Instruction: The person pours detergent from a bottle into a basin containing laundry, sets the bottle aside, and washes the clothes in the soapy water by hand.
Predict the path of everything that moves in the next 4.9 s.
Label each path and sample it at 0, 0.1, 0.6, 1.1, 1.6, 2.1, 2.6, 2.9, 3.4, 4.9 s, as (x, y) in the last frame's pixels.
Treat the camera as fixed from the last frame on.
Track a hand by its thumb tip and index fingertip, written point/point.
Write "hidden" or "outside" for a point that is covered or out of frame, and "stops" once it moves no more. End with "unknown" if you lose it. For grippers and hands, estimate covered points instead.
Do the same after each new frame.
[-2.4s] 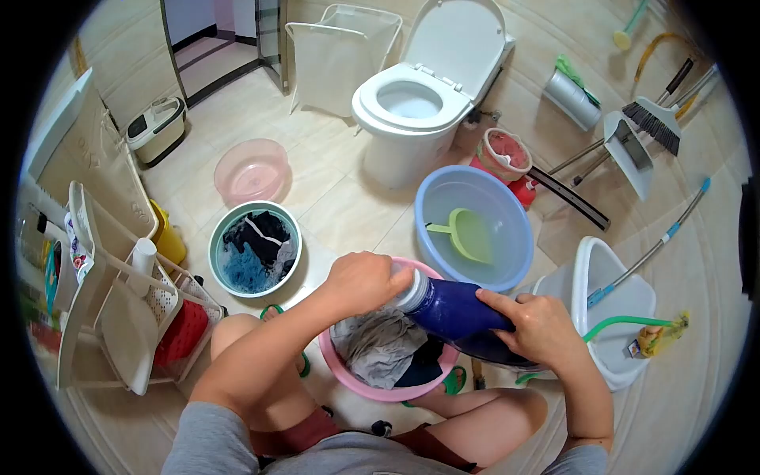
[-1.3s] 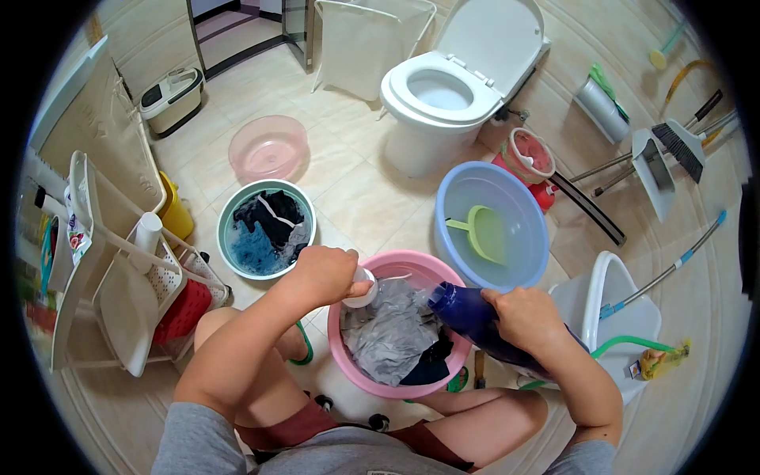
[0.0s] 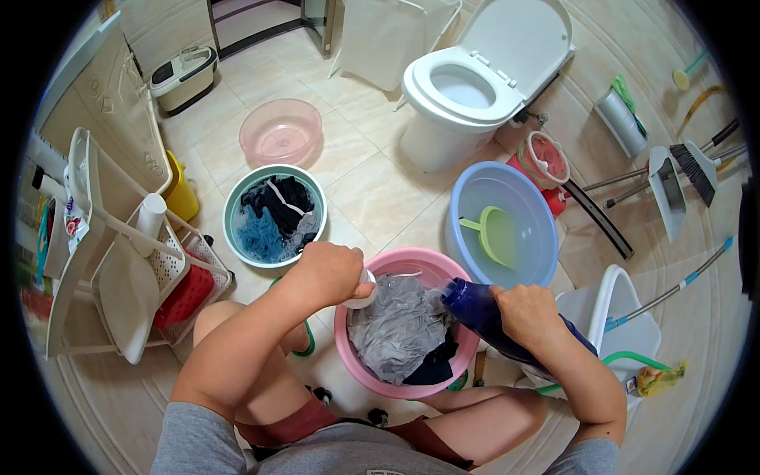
dark blue detergent bottle: (499, 321) (499, 321) (502, 320) (503, 318) (508, 318) (516, 328) (535, 338) (532, 337) (520, 330) (569, 357)
translucent bottle cap: hidden hidden hidden (363, 292) (377, 280) (392, 268) (442, 245) (467, 263) (464, 278) (558, 283)
right hand: (510, 305)/(501, 297) (511, 305)/(502, 297) (513, 304)/(505, 296) (520, 300)/(509, 290) (523, 302)/(515, 293) (543, 320)/(533, 295) (566, 345)/(569, 307) (564, 352)/(567, 312) (547, 350)/(546, 310) (577, 386)/(610, 354)

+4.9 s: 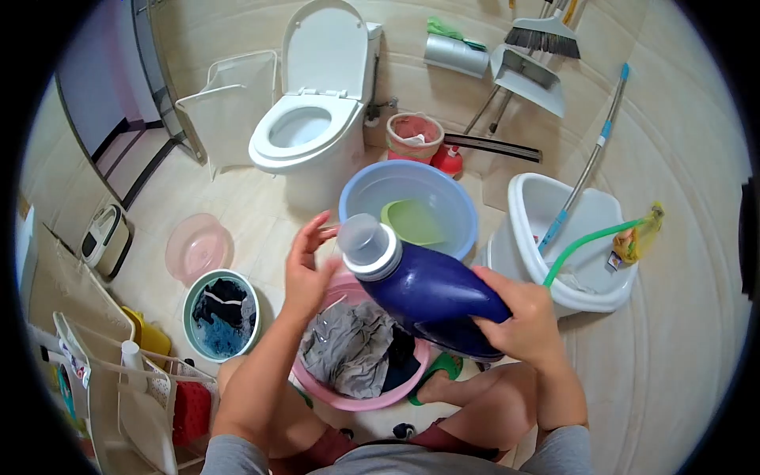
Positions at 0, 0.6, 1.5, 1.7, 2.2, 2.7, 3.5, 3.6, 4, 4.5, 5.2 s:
dark blue detergent bottle: (435, 297) (478, 280) (595, 339) (593, 356) (577, 399) (578, 373) (545, 371) (545, 367) (552, 357) stops
translucent bottle cap: (367, 245) (404, 233) (562, 265) (581, 291) (591, 354) (584, 320) (563, 336) (563, 335) (573, 328) (579, 330) (579, 330)
left hand: (348, 269)/(328, 216) (434, 285)/(456, 209) (618, 267)/(609, 229) (622, 320)/(620, 272) (601, 375)/(619, 363) (614, 336)/(610, 318) (587, 331)/(585, 320) (585, 332)/(584, 322) (544, 320)/(545, 307) (382, 302)/(379, 293) (328, 327)/(309, 311)
right hand: (479, 316)/(480, 268) (534, 294)/(540, 250) (626, 370)/(651, 341) (614, 383)/(640, 360) (598, 415)/(618, 393) (590, 398)/(610, 381) (553, 383)/(567, 380) (551, 379)/(565, 378) (559, 369)/(573, 370) (585, 333)/(587, 329) (365, 318)/(364, 304)

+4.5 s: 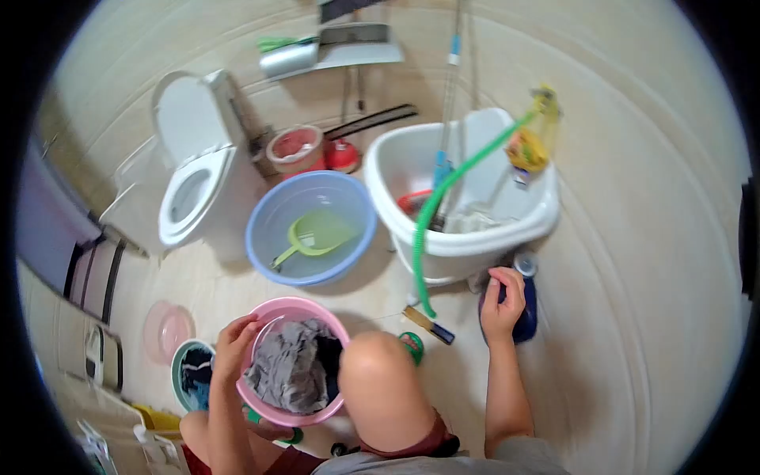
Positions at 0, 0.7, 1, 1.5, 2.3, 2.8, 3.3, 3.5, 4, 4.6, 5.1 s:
dark navy garment: (329, 360) (329, 360) (329, 360) (329, 360) (329, 360) (329, 360) (329, 360) (329, 360) (329, 360) (319, 327) hidden
white garment: hidden hidden hidden hidden (237, 355) hidden hidden hidden (267, 352) (284, 352) (277, 342)
left hand: (253, 325)/(256, 317) (262, 357)/(246, 349) (280, 359)/(258, 346) (285, 354)/(265, 343) (251, 355)/(239, 347) (283, 360)/(268, 351) (277, 353)/(267, 351) (268, 350)/(266, 350) (273, 371)/(266, 368) (288, 358)/(274, 348) (275, 353)/(272, 349)
right hand: (495, 279)/(494, 274) (284, 339)/(281, 327) (282, 349)/(278, 327) (288, 347)/(284, 329) (268, 344)/(282, 346) (285, 355)/(280, 334) (272, 333)/(282, 319) (275, 331)/(289, 324) (279, 357)/(298, 356) (291, 353)/(282, 337) (281, 338)/(280, 324)

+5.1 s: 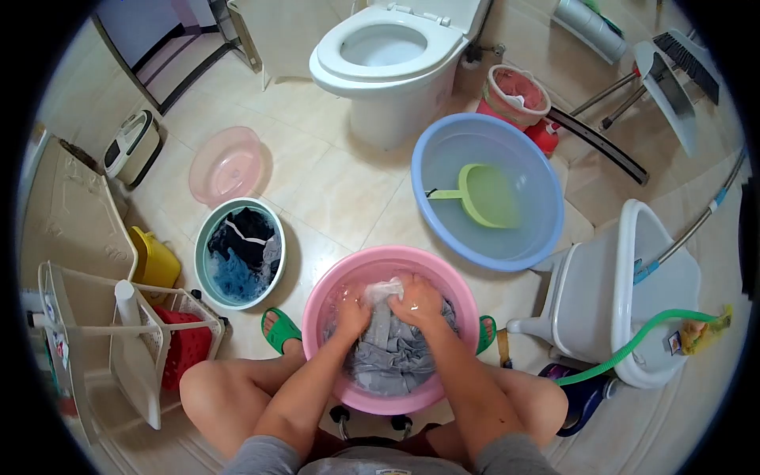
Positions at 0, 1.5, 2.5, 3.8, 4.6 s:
gray garment: (389, 350) (388, 359) (386, 386) (386, 386) (384, 357)
dark navy garment: hidden hidden (412, 324) (393, 325) (406, 324)
white garment: (382, 291) (393, 330) (370, 327) (375, 322) hidden
left hand: (368, 299)/(365, 290) (373, 323)/(371, 316) (378, 331)/(366, 307) (359, 298)/(357, 303) (373, 328)/(360, 303)
right hand: (396, 296)/(402, 277) (389, 305)/(402, 280) (386, 342)/(391, 309) (386, 309)/(404, 289) (385, 324)/(401, 295)

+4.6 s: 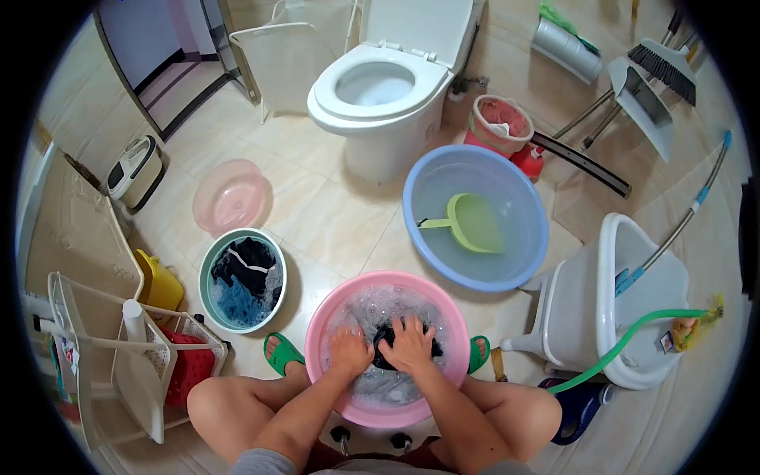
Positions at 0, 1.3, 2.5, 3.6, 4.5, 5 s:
gray garment: (382, 374) (410, 332) (394, 350) (402, 364) (422, 356) (425, 341)
dark navy garment: (401, 342) (420, 360) (403, 359) (408, 382) (415, 380) (415, 380)
black garment: hidden hidden hidden (384, 322) (394, 325) (368, 327)
white garment: hidden (374, 347) (377, 338) (375, 362) (371, 368) (353, 373)
left hand: (371, 348)/(358, 326) (371, 363)/(358, 329) (364, 340)/(362, 328) (386, 353)/(359, 322) (361, 333)/(355, 326) (327, 340)/(330, 347)
right hand: (382, 344)/(396, 317) (440, 340)/(435, 331) (399, 320)/(405, 305) (390, 348)/(403, 318) (434, 328)/(433, 318) (398, 356)/(405, 330)

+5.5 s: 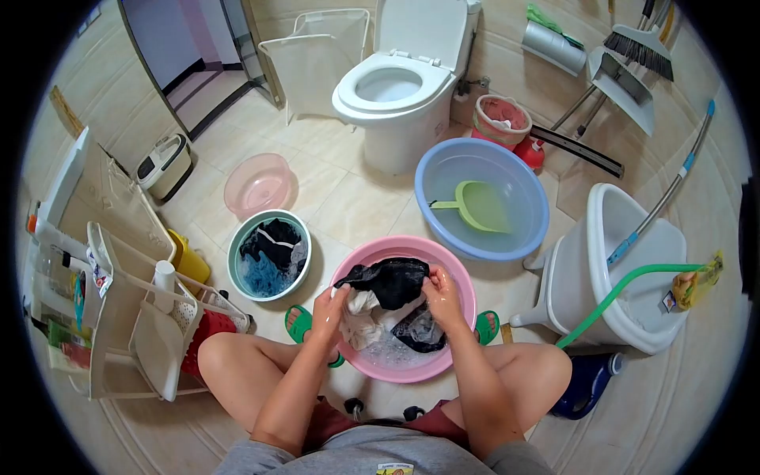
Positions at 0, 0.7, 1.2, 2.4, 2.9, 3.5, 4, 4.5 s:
black garment: (389, 280) (360, 276) (360, 276) (360, 276) (360, 276) (360, 276) hidden hidden
white garment: (366, 318) (406, 296) (396, 298) (396, 292) (404, 308) (399, 290) (397, 290) (395, 303)
left hand: (346, 286)/(349, 296) (349, 298)/(344, 306) (391, 302)/(382, 278) (375, 298)/(373, 278) (382, 307)/(376, 295) (360, 287)/(357, 280) (381, 286)/(371, 265) (385, 301)/(382, 284)
right hand: (421, 280)/(421, 272) (459, 247)/(460, 245) (404, 289)/(413, 268) (422, 276)/(425, 275) (422, 296)/(430, 287) (445, 275)/(448, 276) (410, 288)/(412, 271) (400, 296)/(400, 285)

